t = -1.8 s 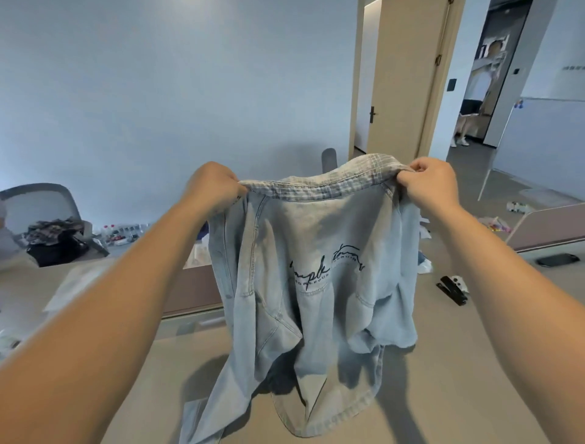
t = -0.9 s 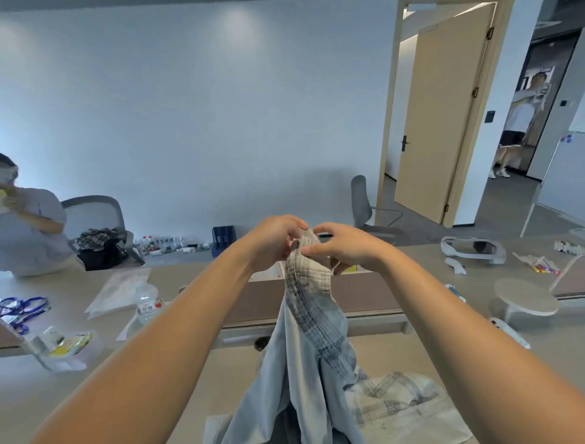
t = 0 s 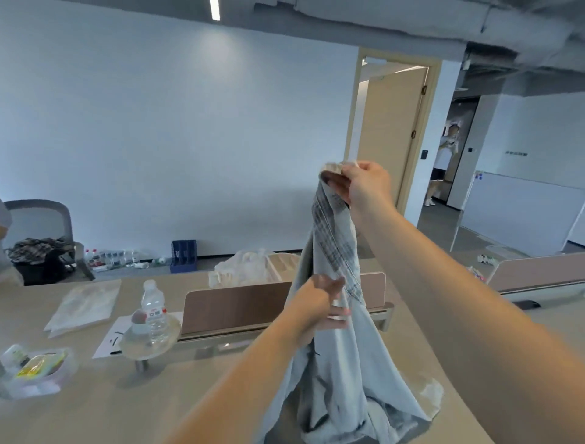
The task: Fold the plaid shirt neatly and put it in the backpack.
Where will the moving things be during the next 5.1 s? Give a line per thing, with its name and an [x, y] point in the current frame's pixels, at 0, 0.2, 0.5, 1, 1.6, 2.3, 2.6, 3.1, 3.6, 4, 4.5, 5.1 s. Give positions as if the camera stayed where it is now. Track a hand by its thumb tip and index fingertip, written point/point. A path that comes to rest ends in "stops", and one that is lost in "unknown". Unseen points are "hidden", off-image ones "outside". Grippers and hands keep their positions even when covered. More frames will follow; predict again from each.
light shirt with plaid lining: [343, 348] [337, 325] [310, 315] [332, 347] [342, 381] [389, 319] [393, 345] [373, 392] [365, 406] [362, 420] [362, 420] [370, 439]
left hand: [345, 278]/[341, 282] [359, 256]/[323, 246] [359, 215]/[320, 208] [277, 235]/[283, 241] [253, 278]/[260, 285] [281, 84]/[278, 98] [319, 152]/[317, 163] [334, 279]/[337, 283] [338, 298]/[336, 291] [335, 329]/[333, 326] [272, 392]/[277, 390] [252, 439]/[257, 425]
right hand: [345, 167]/[343, 167] [357, 98]/[352, 105] [361, 72]/[358, 77] [392, 154]/[388, 158] [427, 200]/[424, 201] outside [509, 151]/[505, 154] [428, 287]/[426, 289] [403, 301]/[407, 299] [393, 336]/[390, 334] [314, 396]/[312, 394] [300, 413]/[306, 409]

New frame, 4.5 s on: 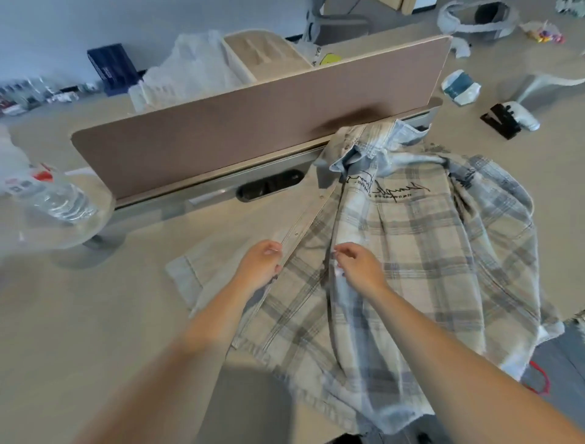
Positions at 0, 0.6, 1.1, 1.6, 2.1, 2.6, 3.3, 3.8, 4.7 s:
light shirt with plaid lining: [393, 261] [398, 269] [393, 271] [410, 249] [428, 274] [407, 281] [409, 280] [374, 279] [352, 274]
left hand: [276, 255]/[284, 251] [262, 300]/[265, 281] [250, 249]/[253, 268] [355, 295]/[350, 317] [414, 353]/[410, 368] [332, 273]/[324, 262] [307, 294]/[298, 301] [227, 281]/[234, 275] [234, 298]/[220, 282]
right hand: [337, 252]/[333, 247] [319, 269]/[324, 260] [313, 257]/[312, 268] [343, 217]/[339, 211] [399, 212]/[398, 217] [374, 250]/[386, 250] [394, 305]/[411, 313] [343, 335]/[355, 330] [316, 344]/[339, 343]

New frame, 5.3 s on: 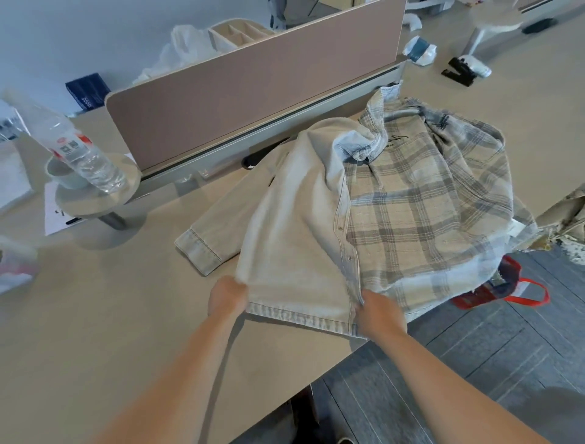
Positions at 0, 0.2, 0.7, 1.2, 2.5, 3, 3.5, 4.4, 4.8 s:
light shirt with plaid lining: [352, 215] [362, 230] [356, 236] [356, 229] [384, 187] [392, 180] [367, 191] [370, 190] [395, 219]
left hand: [237, 292]/[239, 294] [220, 304]/[223, 309] [290, 284]/[286, 284] [350, 291]/[347, 293] [498, 152]/[490, 159] [530, 137]/[517, 155] [505, 148]/[498, 154] [503, 137]/[508, 140] [540, 117]/[526, 130]
right hand: [367, 307]/[363, 307] [360, 341]/[354, 332] [357, 310]/[364, 309] [397, 302]/[392, 305] [502, 187]/[509, 182] [538, 156]/[524, 152] [516, 168]/[518, 180] [564, 157]/[574, 154] outside/[570, 114]

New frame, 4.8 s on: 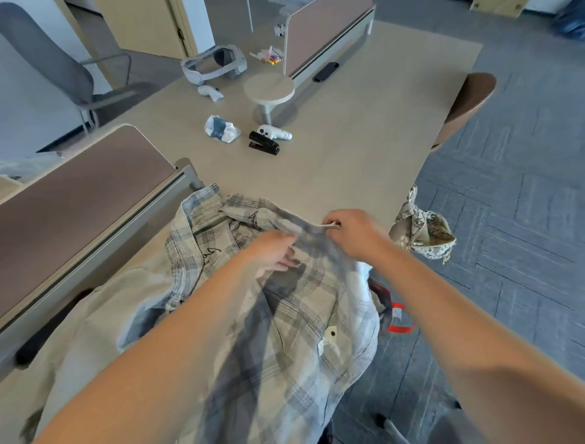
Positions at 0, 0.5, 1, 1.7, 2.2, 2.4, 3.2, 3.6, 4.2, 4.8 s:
light shirt with plaid lining: [233, 348] [211, 367] [212, 378] [226, 354] [226, 354] [232, 358] [237, 368] [236, 368] [227, 362] [203, 372]
left hand: [298, 238]/[297, 244] [214, 307]/[211, 267] [191, 381]/[215, 364] [146, 319]/[159, 323] [136, 260]/[142, 258] [153, 267]/[157, 265] [172, 289]/[176, 287] [179, 296]/[182, 286] [141, 270]/[148, 264] [47, 294]/[52, 299]
right hand: [330, 229]/[320, 229] [283, 386]/[279, 386] outside [216, 324]/[217, 332] [186, 241]/[184, 248] [182, 239]/[181, 241] [208, 252]/[198, 239] [209, 242]/[196, 235] [213, 236]/[212, 229] [193, 228]/[194, 231]

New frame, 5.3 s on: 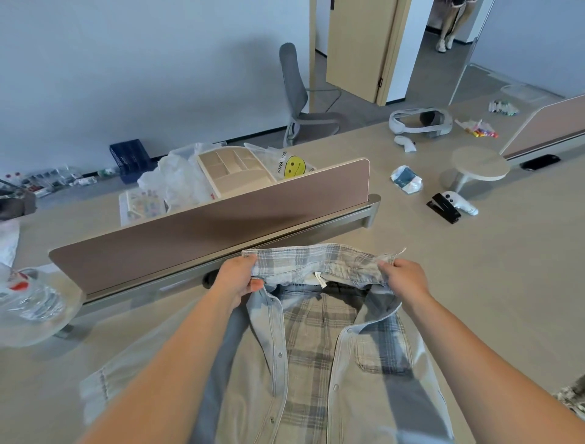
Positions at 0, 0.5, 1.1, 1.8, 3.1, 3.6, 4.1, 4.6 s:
light shirt with plaid lining: [306, 389] [306, 394] [308, 396] [307, 403] [318, 345] [318, 337] stops
left hand: [254, 256]/[255, 262] [232, 268]/[233, 269] [306, 281]/[311, 276] [277, 285]/[282, 281] [304, 242]/[306, 247] [313, 237]/[315, 236] [320, 243]/[319, 244] [331, 250]/[341, 248]
right hand: [381, 264]/[392, 274] [410, 269]/[413, 286] [348, 279]/[345, 278] [379, 310]/[371, 302] [373, 246]/[373, 247] unknown

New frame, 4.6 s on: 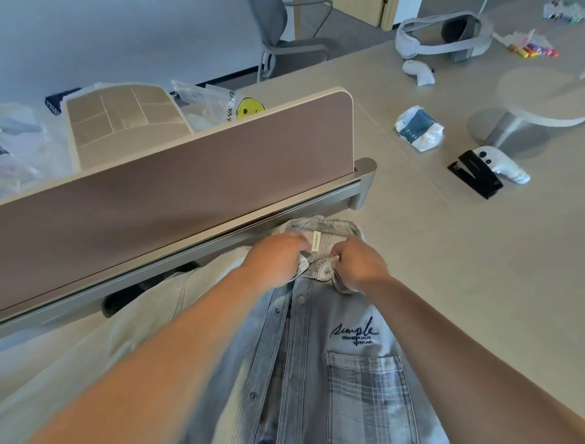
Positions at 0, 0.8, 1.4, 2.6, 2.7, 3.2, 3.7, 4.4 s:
light shirt with plaid lining: [274, 389] [279, 381] outside outside outside outside outside outside
left hand: [292, 256]/[310, 251] [280, 252]/[297, 235] outside outside outside outside outside outside
right hand: [339, 260]/[332, 256] [324, 254]/[322, 255] outside/[285, 436] outside outside outside outside outside

